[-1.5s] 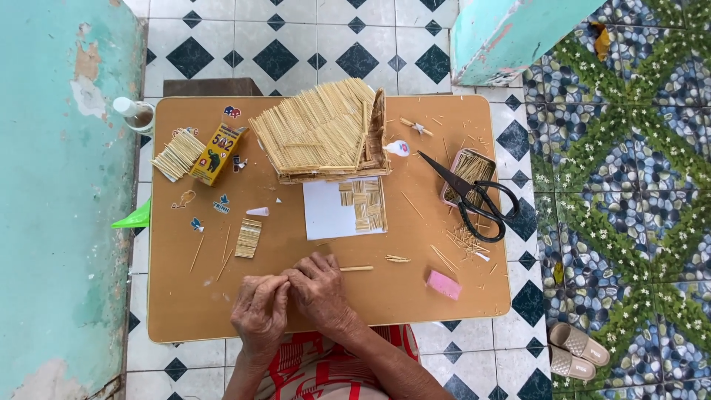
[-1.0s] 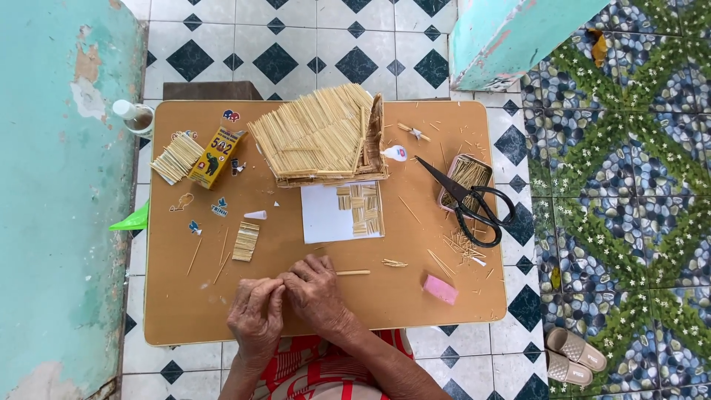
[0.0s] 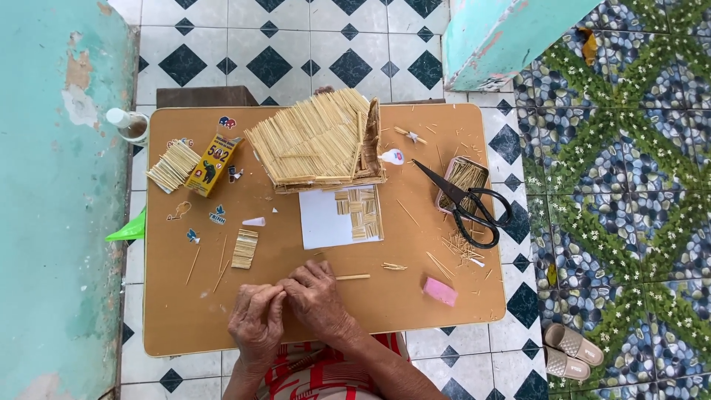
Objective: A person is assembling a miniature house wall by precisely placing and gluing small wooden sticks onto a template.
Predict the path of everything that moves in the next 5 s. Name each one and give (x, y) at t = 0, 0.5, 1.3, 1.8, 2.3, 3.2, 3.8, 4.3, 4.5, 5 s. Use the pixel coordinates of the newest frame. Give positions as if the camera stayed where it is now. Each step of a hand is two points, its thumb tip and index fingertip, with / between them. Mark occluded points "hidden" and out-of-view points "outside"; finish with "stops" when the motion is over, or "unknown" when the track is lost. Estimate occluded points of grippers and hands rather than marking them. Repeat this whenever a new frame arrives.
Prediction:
small bunch of thin wooden sticks: (283, 288) (290, 288) (325, 270) (321, 271) (325, 279) (275, 277) (277, 277) (282, 278) (299, 274) (353, 275)
left hand: (283, 292)/(281, 287) (291, 292)/(288, 287) (309, 292)/(312, 280) (309, 286)/(313, 282) (316, 294)/(327, 297) (280, 288)/(284, 282) (282, 291)/(286, 283) (286, 290)/(291, 286) (304, 291)/(308, 284) (356, 293)/(362, 286)
right hand: (278, 285)/(282, 284) (285, 284)/(287, 283) (313, 281)/(311, 281) (316, 279)/(314, 281) (323, 274)/(319, 275) (337, 272)/(328, 250) (325, 264)/(329, 259) (332, 261)/(334, 262) (384, 262)/(380, 259) (422, 264)/(420, 259)

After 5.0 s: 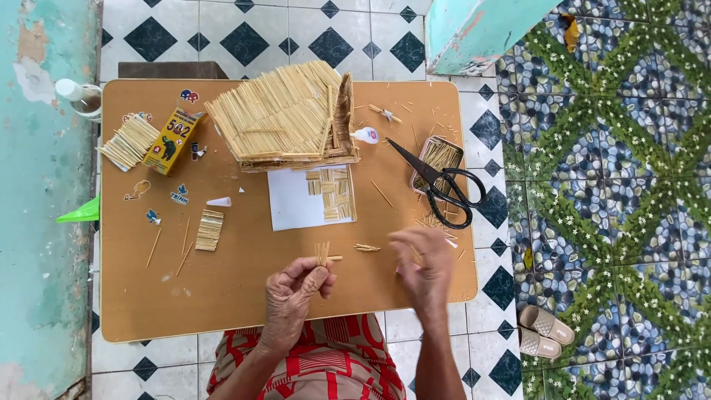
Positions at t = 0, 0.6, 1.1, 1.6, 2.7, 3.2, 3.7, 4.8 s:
small bunch of thin wooden sticks: (322, 256) (324, 254) (319, 252) (324, 251) (330, 255) (318, 253) (318, 249) (308, 275)
left hand: (324, 274)/(331, 266) (328, 271)/(335, 264) (324, 268)/(332, 263) (327, 268)/(333, 263) (330, 270)/(335, 265) (319, 268)/(325, 266) (325, 266)/(329, 263) (315, 281)/(329, 282)
right hand: (392, 243)/(390, 238) (329, 257)/(329, 253) (329, 254)/(330, 252) (336, 248)/(333, 249) (341, 236)/(340, 242) (344, 229)/(340, 232) (339, 247)/(336, 253) (336, 262)/(338, 269)

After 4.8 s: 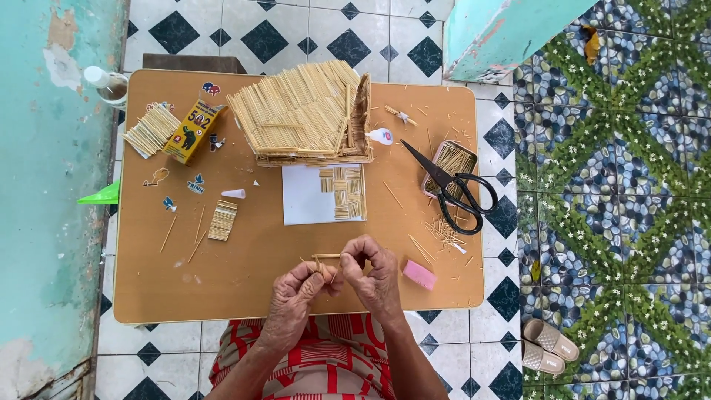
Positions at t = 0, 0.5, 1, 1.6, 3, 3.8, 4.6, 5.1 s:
small bunch of thin wooden sticks: (318, 267) (291, 254) (275, 251) (248, 253) hidden hidden (268, 237) (256, 238)
left hand: (324, 273)/(338, 276) (297, 266)/(308, 269) (282, 262)/(291, 262) (260, 260)/(272, 261) (276, 249)/(284, 255) (279, 251)/(286, 252) (271, 245)/(279, 244) (261, 249)/(270, 244)
right hand: (346, 257)/(348, 263) (421, 335)/(414, 355) (336, 379)/(331, 390) (266, 233)/(272, 233) (108, 123)/(114, 117) (121, 122)/(126, 112) (56, 84)/(73, 96) (245, 201)/(257, 197)

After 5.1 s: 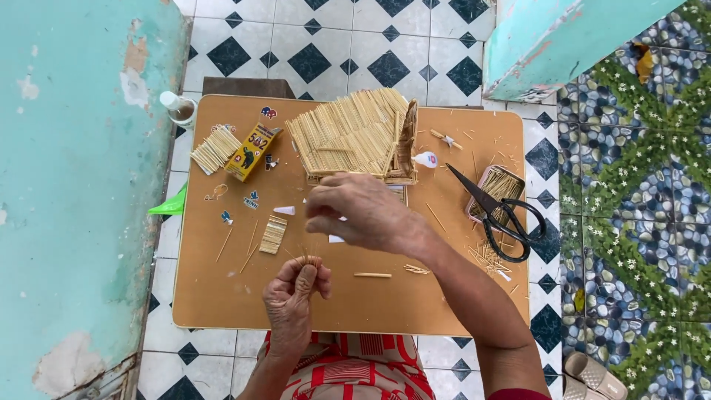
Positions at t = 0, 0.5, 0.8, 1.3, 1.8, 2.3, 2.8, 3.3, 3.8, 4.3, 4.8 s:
small bunch of thin wooden sticks: (307, 257) (318, 260) (320, 260) (321, 255) (312, 248) (317, 247) (322, 252) (320, 255) (330, 264) (324, 274) (332, 267)
left hand: (311, 268)/(319, 263) (319, 270)/(324, 261) (319, 270)/(324, 259) (317, 269)/(325, 264) (314, 261)/(320, 253) (321, 260)/(325, 254) (325, 264)/(328, 254) (320, 268)/(323, 261) (324, 277)/(329, 270) stops
right hand: (305, 225)/(315, 221) (328, 245)/(328, 251) (334, 241)/(332, 247) (329, 232)/(327, 238) (335, 234)/(332, 242) (332, 229)/(337, 233) (332, 234)/(332, 236) (320, 212)/(324, 217) (196, 121)/(199, 120) (186, 137)/(188, 124) (186, 114)/(191, 114)

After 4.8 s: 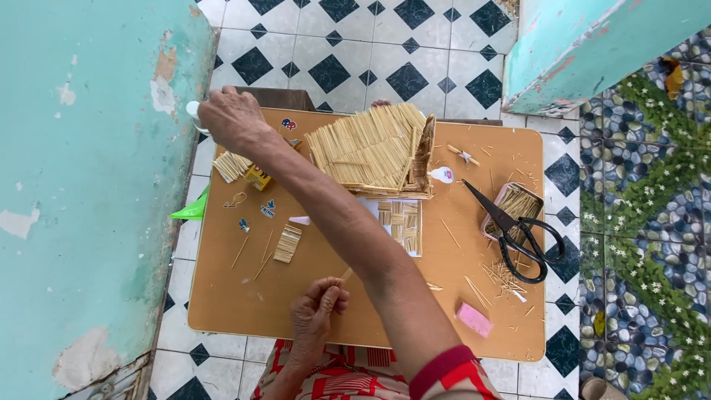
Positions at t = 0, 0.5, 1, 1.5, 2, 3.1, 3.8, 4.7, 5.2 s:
small bunch of thin wooden sticks: (344, 278) (336, 263) (357, 273) (404, 295) (408, 307) (419, 290) (401, 283) stops
left hand: (336, 289)/(342, 283) (334, 279)/(340, 272) (361, 286)/(374, 284) (407, 303)/(415, 292) (405, 308)/(415, 307) (417, 292)/(420, 291) (399, 272)/(400, 271) (403, 277)/(403, 275) (402, 276)/(403, 276)
right hand: (211, 123)/(216, 124) (348, 247)/(358, 244) (357, 277)/(344, 267) (403, 297)/(398, 290) (448, 255)/(449, 249) (415, 304)/(412, 298) (453, 239)/(464, 241) (402, 286)/(405, 291) (400, 287)/(403, 291)

